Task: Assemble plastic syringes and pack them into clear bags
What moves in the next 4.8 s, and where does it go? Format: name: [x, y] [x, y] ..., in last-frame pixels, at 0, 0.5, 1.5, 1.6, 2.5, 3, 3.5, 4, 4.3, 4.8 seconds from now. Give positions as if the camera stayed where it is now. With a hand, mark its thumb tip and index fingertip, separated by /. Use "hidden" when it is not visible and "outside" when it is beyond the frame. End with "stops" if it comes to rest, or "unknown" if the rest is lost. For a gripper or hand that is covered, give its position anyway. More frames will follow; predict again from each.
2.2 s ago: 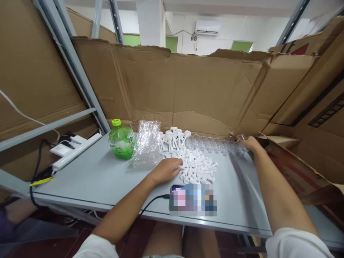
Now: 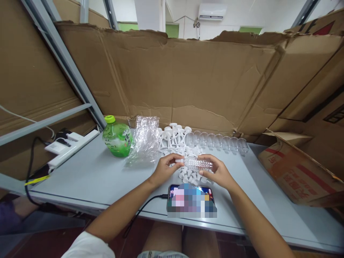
clear syringe barrel: [198, 163] [194, 164] [198, 162] [198, 164] [198, 161] [199, 164] [197, 165] [210, 160] [221, 151] [216, 150]
left hand: [183, 164]/[183, 160] [183, 159]/[182, 163] [183, 162]/[182, 153] [183, 159]/[183, 159] [185, 162]/[184, 159] [186, 167]/[183, 162] [183, 168]/[180, 168] [193, 163]/[189, 167] [186, 140]/[181, 140] [184, 133]/[183, 133]
right hand: [200, 172]/[199, 159] [199, 172]/[196, 163] [200, 167]/[200, 159] [198, 170]/[199, 159] [199, 168]/[200, 158] [199, 167]/[199, 160] [198, 166]/[198, 162] [206, 161]/[206, 153] [216, 152]/[219, 149] [215, 155]/[219, 141]

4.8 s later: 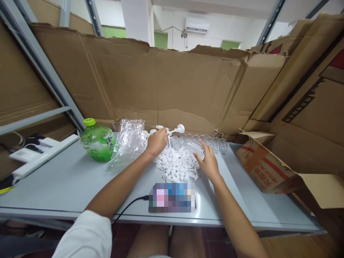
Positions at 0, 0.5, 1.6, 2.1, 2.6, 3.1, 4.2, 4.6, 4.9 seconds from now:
clear syringe barrel: [197, 149] [191, 151] [182, 159] [181, 160] [180, 159] [180, 160] [179, 165] [182, 167] [183, 168]
white syringe plunger with cap: [174, 130] [173, 149] [164, 158] [164, 159] [164, 159] [163, 160] [163, 164] [166, 165] [167, 167]
left hand: [167, 134]/[167, 134] [162, 149]/[162, 151] [173, 166]/[171, 154] [173, 165]/[171, 154] [172, 164]/[170, 154] [171, 163]/[169, 155] [171, 170]/[170, 159] [174, 173]/[174, 160] [173, 175]/[174, 161]
right hand: [196, 153]/[199, 141] [191, 156]/[191, 145] [187, 161]/[181, 155] [187, 162]/[181, 156] [184, 163]/[181, 155] [185, 163]/[183, 155] [180, 170]/[179, 159] [181, 172]/[179, 160] [179, 176]/[177, 162]

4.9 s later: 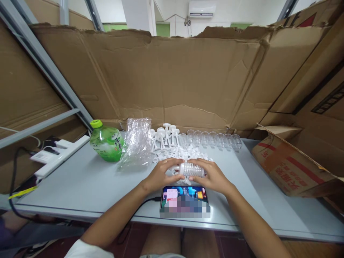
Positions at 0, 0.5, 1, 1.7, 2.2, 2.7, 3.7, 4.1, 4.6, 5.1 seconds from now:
clear syringe barrel: [193, 170] [193, 166] [202, 154] [194, 158] [183, 168] [183, 163] [173, 158] [178, 159] [181, 162] [192, 186]
white syringe plunger with cap: [177, 168] [178, 159] [208, 138] [209, 154] [217, 180] [216, 162] [190, 164] [195, 154] [193, 149] [204, 170]
clear plastic bag: hidden hidden [138, 144] [137, 145] [142, 142] [165, 153] [175, 155] [185, 155] [188, 151] [205, 154]
left hand: [183, 177]/[183, 162] [178, 168]/[176, 140] [129, 167]/[136, 158] [130, 157]/[132, 156] [150, 159]/[152, 158] [161, 155]/[164, 157] [176, 151]/[180, 151] [174, 143]/[176, 144] [175, 141]/[176, 144] [196, 155]/[201, 140]
right hand: [190, 178]/[187, 163] [192, 171]/[190, 158] [204, 159]/[199, 149] [201, 160]/[199, 150] [199, 195]/[191, 160] [200, 172]/[205, 149] [185, 168]/[181, 143] [200, 156]/[194, 140] [210, 131]/[204, 121] [211, 118]/[202, 108]

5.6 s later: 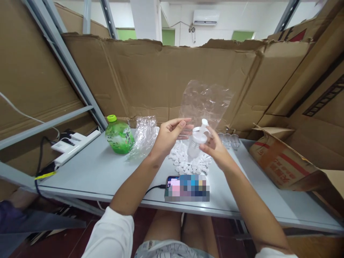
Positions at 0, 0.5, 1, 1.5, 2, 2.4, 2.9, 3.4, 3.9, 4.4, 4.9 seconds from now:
clear syringe barrel: [195, 147] [223, 143] [219, 152] [215, 158] [214, 164] [212, 164] [212, 163] [212, 162] [212, 162] [217, 160] [224, 151]
white syringe plunger with cap: [202, 130] [223, 127] [216, 139] [210, 145] [208, 154] [208, 154] [208, 153] [209, 151] [209, 151] [214, 147] [225, 137]
clear plastic bag: [204, 118] [218, 121] [210, 136] [207, 145] [205, 155] [205, 156] [205, 155] [204, 152] [205, 152] [208, 144] [221, 131]
handful of white nozzles: hidden hidden hidden [175, 161] [166, 136] hidden hidden hidden hidden hidden [213, 161]
left hand: [186, 121]/[191, 119] [177, 158]/[180, 152] [175, 161]/[176, 160] [177, 162]/[178, 164] [169, 137]/[172, 137] [185, 134]/[186, 139] [187, 138]/[193, 134] [185, 129]/[188, 127] [190, 137]/[195, 128] [192, 136]/[191, 137] [186, 144]/[187, 141]
right hand: [202, 143]/[205, 124] [224, 137]/[219, 131] [218, 149]/[215, 142] [212, 153]/[210, 146] [213, 160]/[206, 154] [211, 161]/[206, 154] [211, 161]/[205, 153] [212, 160]/[207, 151] [212, 160]/[207, 152] [215, 158]/[211, 148] [224, 148]/[224, 139]

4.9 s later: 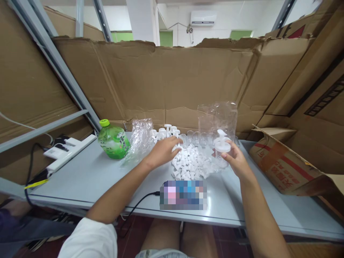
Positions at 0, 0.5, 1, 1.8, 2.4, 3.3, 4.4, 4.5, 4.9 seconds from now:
clear syringe barrel: [221, 155] [219, 155] [218, 158] [212, 169] [220, 157] [212, 166] [198, 177] stops
white syringe plunger with cap: [222, 140] [217, 140] [213, 144] [206, 158] [220, 141] [206, 155] [199, 157] [199, 158] [199, 160]
clear plastic bag: [218, 134] [212, 136] [207, 142] [200, 158] [214, 137] [201, 154] [193, 163] [194, 164] [193, 166]
handful of white nozzles: [210, 166] [209, 166] [211, 171] [212, 184] [208, 166] [209, 181] [184, 183] [184, 185] [185, 186]
left hand: [181, 148]/[183, 145] [175, 172]/[179, 163] [172, 168]/[176, 168] [181, 146]/[189, 133] [175, 148]/[174, 148] [176, 133]/[177, 125] [198, 153]/[197, 144] [197, 151]/[197, 145] [190, 147]/[193, 146]
right hand: [221, 152]/[221, 142] [217, 152]/[216, 143] [213, 154]/[212, 145] [209, 168]/[203, 156] [222, 153]/[216, 144] [208, 164]/[204, 154] [196, 152]/[200, 146] [197, 153]/[199, 147] [198, 152]/[199, 152]

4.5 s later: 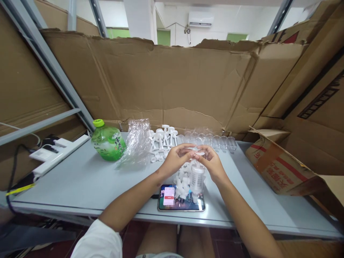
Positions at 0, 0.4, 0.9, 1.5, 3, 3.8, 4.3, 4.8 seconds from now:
clear syringe barrel: [197, 181] [198, 180] [196, 175] [196, 171] [194, 169] [202, 171] [197, 171] [196, 170]
white syringe plunger with cap: [198, 161] [198, 162] [195, 159] [195, 157] [193, 153] [200, 155] [196, 155] [196, 155]
clear plastic bag: [192, 166] [192, 168] [191, 165] [191, 166] [190, 159] [193, 162] [190, 166] [191, 166]
handful of white nozzles: [183, 188] [183, 189] [183, 180] [183, 178] [183, 176] [186, 175] [183, 177] [184, 177]
left hand: [196, 153]/[196, 146] [188, 149]/[192, 148] [184, 151]/[187, 151] [184, 149]/[186, 148] [181, 147]/[182, 146] [172, 142]/[175, 139] [188, 159]/[191, 154] [187, 156]/[189, 149]
right hand: [196, 155]/[198, 148] [197, 154]/[197, 153] [201, 153]/[198, 151] [203, 149]/[202, 146] [203, 152]/[201, 146] [212, 152]/[208, 151] [204, 153]/[202, 147] [204, 154]/[202, 147]

